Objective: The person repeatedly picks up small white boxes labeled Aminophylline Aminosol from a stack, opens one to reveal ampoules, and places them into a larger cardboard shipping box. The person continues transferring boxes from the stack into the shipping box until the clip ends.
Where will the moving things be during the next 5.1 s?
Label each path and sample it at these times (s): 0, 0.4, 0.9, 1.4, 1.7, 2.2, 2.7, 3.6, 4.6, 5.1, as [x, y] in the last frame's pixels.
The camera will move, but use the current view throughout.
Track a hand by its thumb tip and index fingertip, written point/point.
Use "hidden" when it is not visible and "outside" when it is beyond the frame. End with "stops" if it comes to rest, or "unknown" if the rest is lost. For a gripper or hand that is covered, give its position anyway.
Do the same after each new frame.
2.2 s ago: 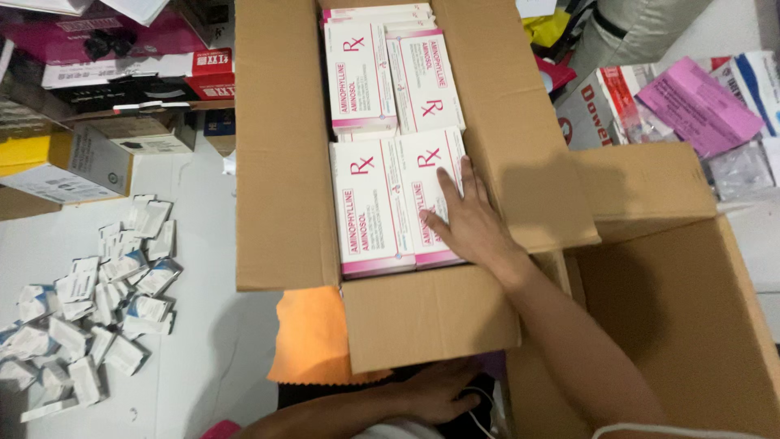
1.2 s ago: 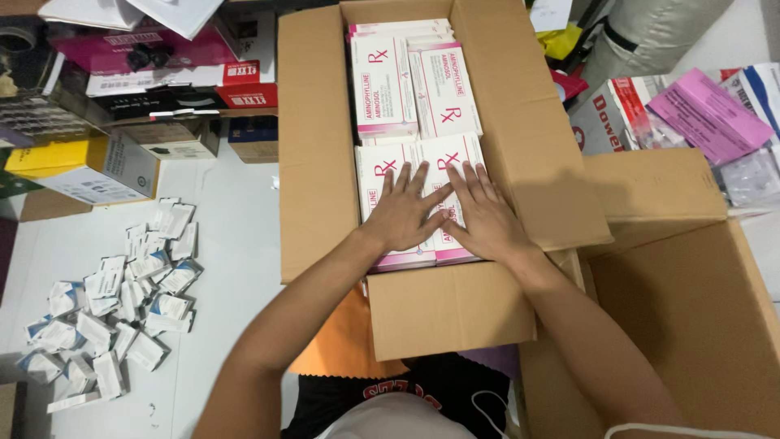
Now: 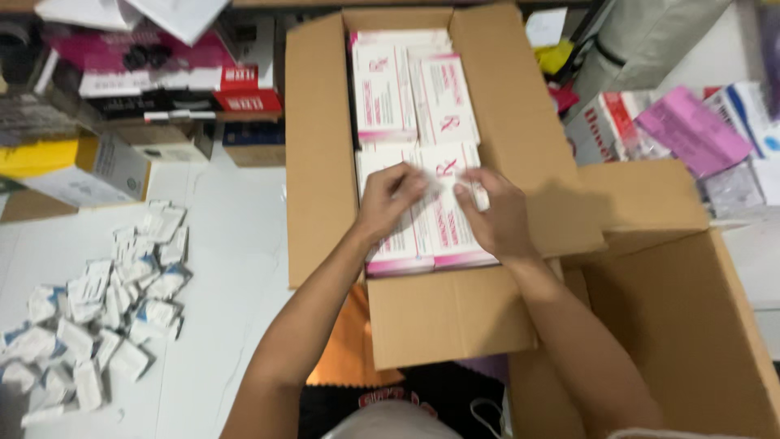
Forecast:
white and pink Aminophylline box: [451, 201] [451, 201] [465, 198] [460, 188] [466, 181] [636, 189] outside [710, 303] [604, 286] [599, 284]
left hand: [421, 184]/[422, 189] [417, 163]/[417, 195] [441, 248]/[437, 207] [455, 242]/[435, 178] [455, 217]/[418, 163] [521, 243]/[517, 194] [652, 258]/[622, 217] [667, 381]/[635, 364] [673, 418]/[660, 401] [680, 419]/[664, 404]
right hand: [465, 195]/[470, 186] [472, 185]/[482, 204] [461, 220]/[501, 190] [480, 219]/[493, 212] [485, 206]/[483, 183] [683, 219]/[706, 188] outside [654, 324]/[650, 314] [588, 299]/[582, 297] [587, 305]/[582, 304]

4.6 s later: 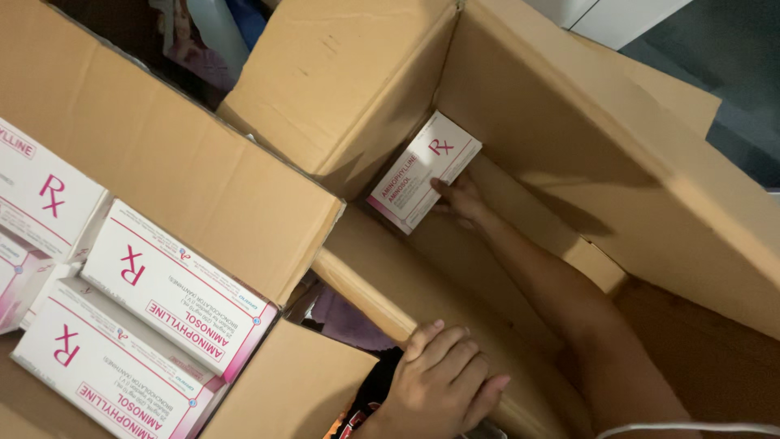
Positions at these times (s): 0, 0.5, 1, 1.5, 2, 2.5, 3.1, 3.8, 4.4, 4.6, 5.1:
white and pink Aminophylline box: [112, 372] [112, 372] [112, 372] [112, 372] [112, 372] [112, 372] [112, 372] [96, 366] [64, 376] [28, 367] outside
left hand: [500, 378]/[481, 366] [502, 384]/[483, 372] [503, 386]/[485, 374] [499, 385]/[483, 371] [494, 388]/[479, 374] [479, 436]/[472, 432] outside [47, 417]/[14, 391] [58, 435]/outside outside outside
right hand: [433, 178]/[434, 170] [440, 180]/[437, 179] [441, 177]/[439, 176] [436, 190]/[440, 188] [434, 198]/[444, 185] [438, 208]/[445, 203] [106, 381]/[87, 359] [53, 356]/[59, 316] [64, 376]/[26, 307] [46, 376]/[2, 291] outside

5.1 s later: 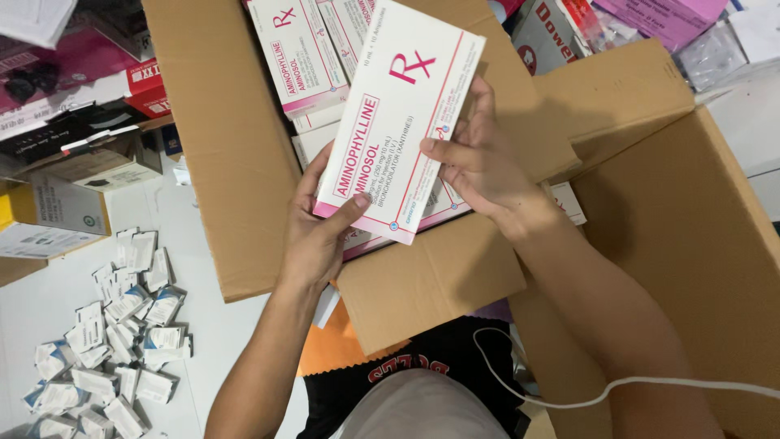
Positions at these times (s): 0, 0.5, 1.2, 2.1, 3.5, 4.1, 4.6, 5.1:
white and pink Aminophylline box: [399, 119] [393, 146] [389, 162] [395, 159] [413, 139] [384, 163] [394, 158] [382, 174]
left hand: [366, 199]/[340, 145] [324, 167]/[325, 157] [290, 175]/[312, 149] [332, 183]/[289, 140] [349, 174]/[311, 131] [306, 185]/[292, 141] [324, 202]/[306, 173] [312, 209]/[305, 184]
right hand: [428, 144]/[458, 75] [473, 131]/[482, 113] [463, 168]/[478, 111] [497, 145]/[486, 118] [492, 113]/[534, 46] [466, 152]/[461, 129] [470, 159]/[466, 146] [461, 169]/[466, 138]

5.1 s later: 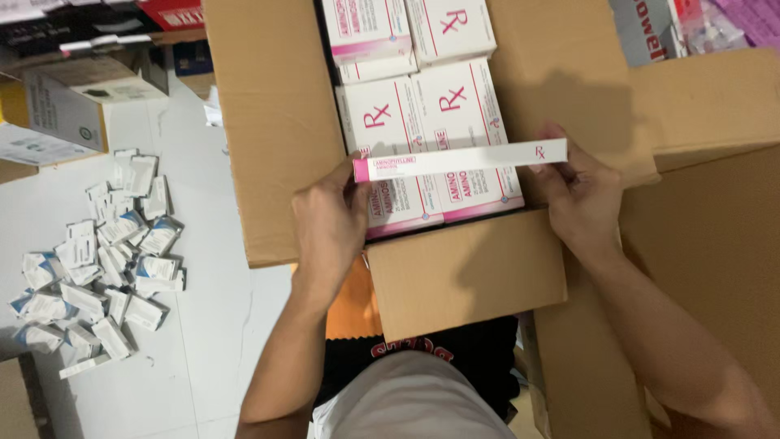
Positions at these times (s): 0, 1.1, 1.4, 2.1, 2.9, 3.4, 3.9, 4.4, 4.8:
white and pink Aminophylline box: [461, 160] outside outside [635, 208] [619, 197] stops
white and pink Aminophylline box: [468, 137] [468, 137] [468, 137] [468, 137] [468, 137] [468, 137] [468, 137] [463, 123] [463, 117]
left hand: [365, 184]/[360, 154] [626, 261]/[618, 241] [666, 321]/[651, 297] [643, 356]/[679, 324] [634, 369]/[665, 327] [618, 395]/[629, 344] [451, 196]/[422, 144] [448, 207]/[426, 162] [456, 202]/[432, 159]
right hand: [535, 162]/[548, 128] outside [726, 292]/[714, 262] [600, 217]/[595, 214] [614, 240]/[621, 228] [687, 254]/[679, 256] [494, 162]/[509, 114] [488, 133]/[509, 105] [480, 143]/[483, 116]

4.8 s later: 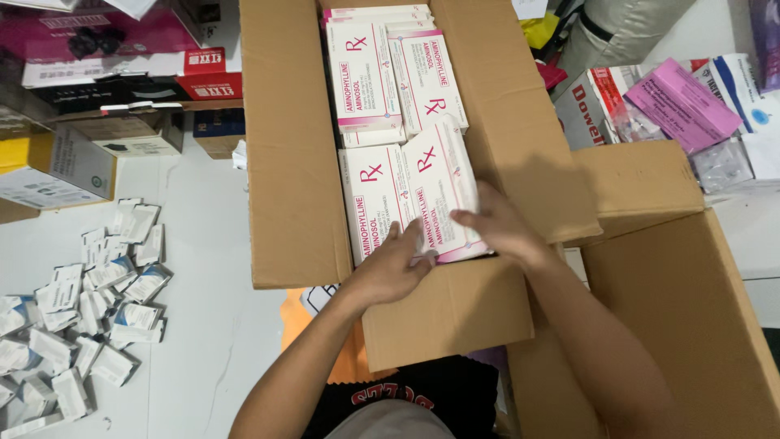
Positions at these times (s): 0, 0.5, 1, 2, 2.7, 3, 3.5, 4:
white and pink Aminophylline box: [441, 189] [470, 152] [446, 178] [445, 173] [439, 178] [442, 179] [446, 181] [449, 183]
left hand: [433, 256]/[414, 220] [404, 217]/[377, 178] [360, 189]/[354, 164] [377, 204]/[356, 165] [362, 192]/[354, 180] [361, 193]/[354, 180] [391, 214]/[352, 166] [380, 209]/[355, 158]
right hand: [454, 210]/[457, 189] [540, 187]/[523, 151] [497, 197]/[513, 154] [480, 220]/[534, 141] [491, 201]/[533, 147] [493, 201]/[534, 145] [475, 215]/[537, 152] [489, 208]/[543, 176]

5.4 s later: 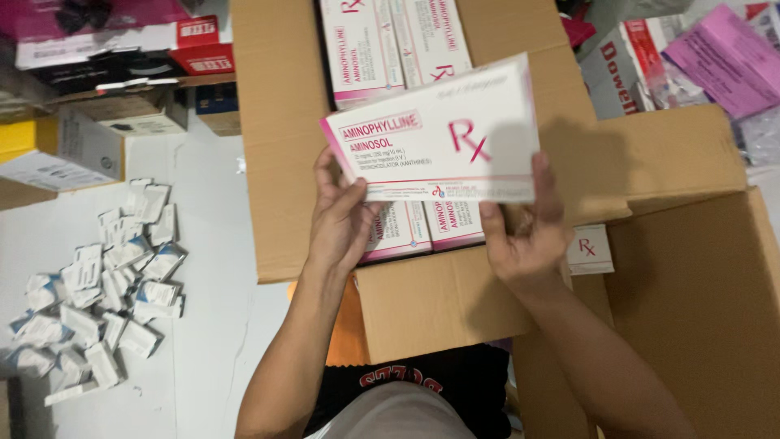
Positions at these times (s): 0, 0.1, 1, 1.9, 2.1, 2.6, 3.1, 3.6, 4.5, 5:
white and pink Aminophylline box: [436, 137] [428, 159] [411, 224] [707, 232] [745, 276] [611, 264] [588, 241] [601, 241] [601, 241] hidden
white and pink Aminophylline box: [390, 210] [390, 210] [390, 210] [390, 210] [390, 210] [390, 210] [390, 210] [390, 210] [382, 192] [423, 134]
left hand: [368, 185]/[340, 143] [372, 189]/[340, 139] [402, 202]/[341, 90] [605, 244]/[624, 174] [678, 308]/[693, 245] [666, 361]/[684, 301] [565, 347]/[570, 316] [544, 329]/[553, 305] [380, 223]/[348, 187] [380, 201]/[336, 146]
right hand: [490, 208]/[539, 164] [479, 218]/[519, 189] [426, 274]/[452, 248] [744, 259]/[725, 248] [772, 295]/[746, 286] [643, 278]/[643, 274] [594, 260]/[597, 260] [624, 269]/[634, 264] [390, 152]/[401, 142] [449, 88]/[458, 68]

